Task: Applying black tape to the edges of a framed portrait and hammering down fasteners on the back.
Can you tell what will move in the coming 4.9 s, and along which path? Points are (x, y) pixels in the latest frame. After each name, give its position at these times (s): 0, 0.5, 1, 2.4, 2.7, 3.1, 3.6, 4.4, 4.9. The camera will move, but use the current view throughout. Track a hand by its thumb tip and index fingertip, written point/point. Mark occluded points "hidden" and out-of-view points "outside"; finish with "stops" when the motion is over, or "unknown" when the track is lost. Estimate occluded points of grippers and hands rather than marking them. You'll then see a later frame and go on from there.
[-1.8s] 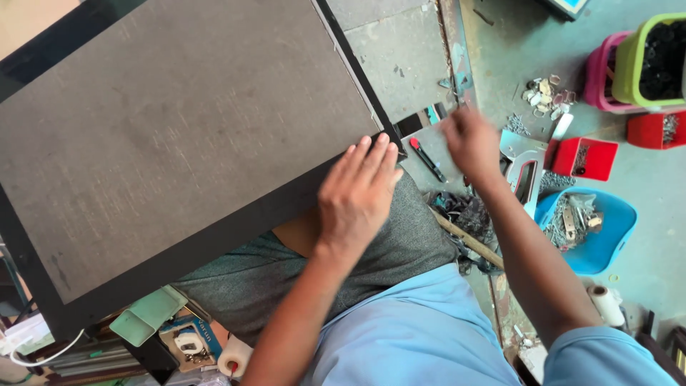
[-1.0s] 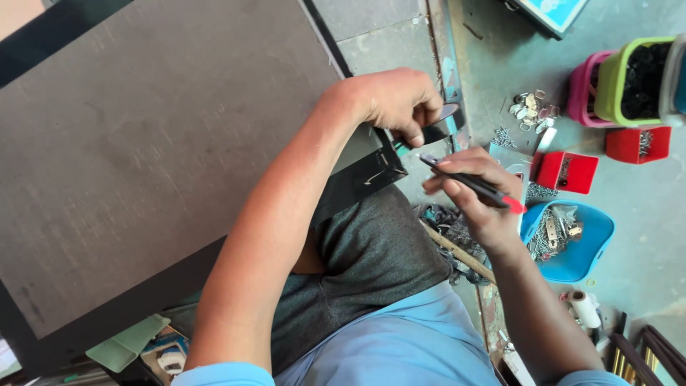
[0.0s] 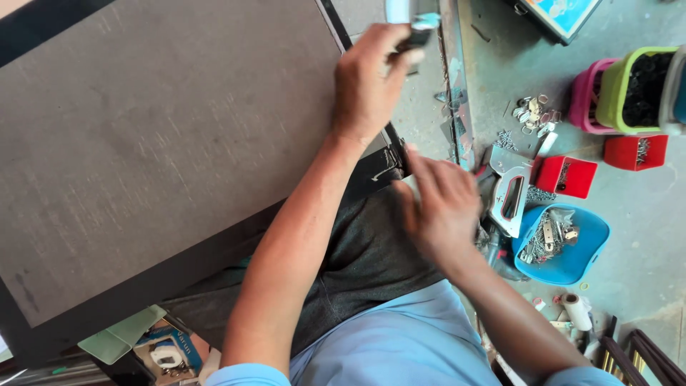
large black-framed portrait: (177, 150) (141, 147) (138, 166) (135, 191) (135, 191) (135, 191) (135, 191) (153, 178) (177, 178)
roll of black tape: (409, 21) (387, 28) (237, 212) (344, 221) (422, 171) (512, 113) (462, 139) (426, 159) (426, 159)
black and red utility knife: (436, 182) (421, 178) (421, 178) hidden hidden hidden hidden hidden hidden
left hand: (420, 49)/(414, 29) (402, 78)/(392, 63) (247, 250)/(231, 247) (138, 311)/(137, 317) (125, 285)/(121, 292) (135, 281)/(123, 286) (138, 277)/(125, 284) (137, 285)/(136, 279) (134, 284)/(153, 266)
right hand: (399, 180)/(410, 146) (392, 196)/(401, 187) (340, 99)/(352, 59) (350, 251)/(342, 207) unknown

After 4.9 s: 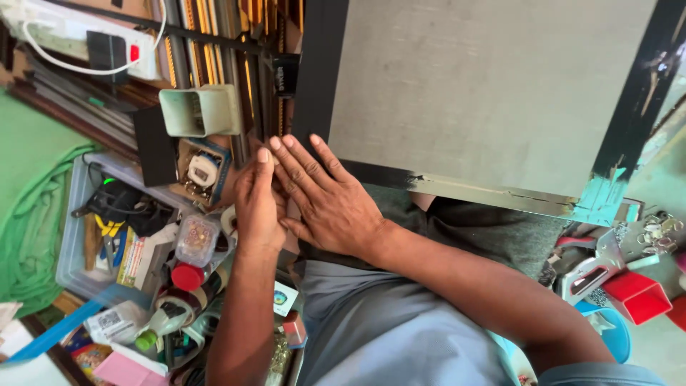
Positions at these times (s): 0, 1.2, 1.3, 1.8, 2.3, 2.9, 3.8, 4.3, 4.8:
large black-framed portrait: (482, 86) (479, 75) (479, 75) (479, 75) (479, 75) (476, 79) (515, 99) stops
roll of black tape: (628, 211) (628, 211) (624, 202) (622, 211) (676, 182) outside (563, 218) (685, 232) outside
black and red utility knife: hidden hidden (588, 222) (611, 271) (572, 252) (569, 202) stops
left hand: (259, 155)/(278, 148) (614, 191)/(651, 155) (643, 224)/(660, 193) (605, 223)/(621, 211) (650, 208)/(669, 192) outside (555, 241)/(602, 201) (334, 148)/(329, 150) (310, 152)/(297, 148)
right hand: (277, 225)/(274, 154) (565, 217)/(575, 219) (598, 224)/(599, 224) (638, 259)/(651, 246) (598, 262)/(616, 263) (576, 223)/(601, 207) (545, 249)/(582, 238) (622, 282)/(660, 251) (667, 227)/(677, 220)

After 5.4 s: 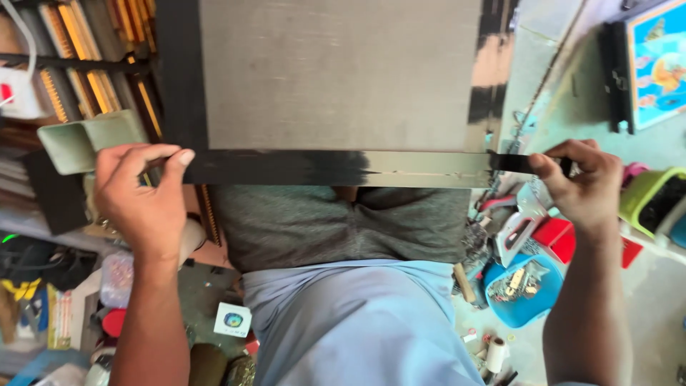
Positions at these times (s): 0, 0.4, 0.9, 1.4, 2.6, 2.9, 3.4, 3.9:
large black-framed portrait: (338, 64) (338, 64) (333, 69) (384, 67) (351, 5) stops
roll of black tape: (568, 166) (532, 164) (504, 146) (504, 146) (504, 146) (517, 133) (535, 154) (569, 131)
black and red utility knife: (473, 171) (473, 171) (473, 171) (473, 171) (473, 171) (469, 171) (584, 198) (583, 204)
left hand: (187, 159)/(175, 158) (181, 151)/(159, 141) (152, 154)/(154, 143) (184, 151)/(196, 140) (329, 116)/(324, 80) (547, 141)/(567, 110) (533, 160)/(540, 149) (562, 145)/(569, 129)
right hand: (532, 156)/(544, 163) (503, 157)/(510, 162) (418, 212)/(466, 165) (199, 241)/(187, 149) (523, 163)/(525, 174) (456, 177)/(463, 180) (552, 189)/(558, 176) (553, 187)/(562, 182)

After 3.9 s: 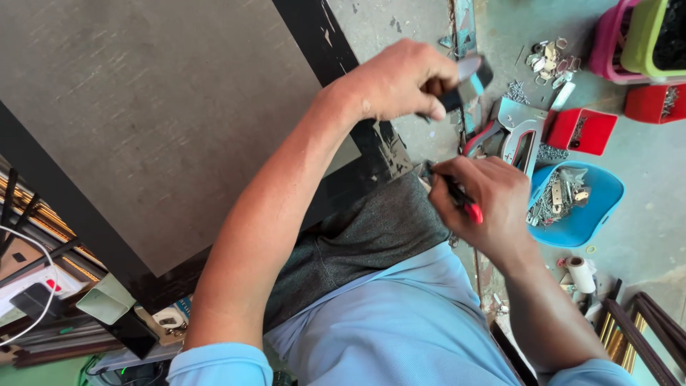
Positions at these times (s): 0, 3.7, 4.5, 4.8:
large black-framed portrait: (171, 118) hidden hidden (128, 150)
roll of black tape: (464, 83) hidden hidden (429, 96)
black and red utility knife: (456, 194) outside stops
gray wiping rag: hidden (490, 30) (445, 90) (407, 158)
right hand: (434, 176)/(437, 169) (512, 9)/outside (416, 99)/(428, 70) (400, 153)/(402, 144)

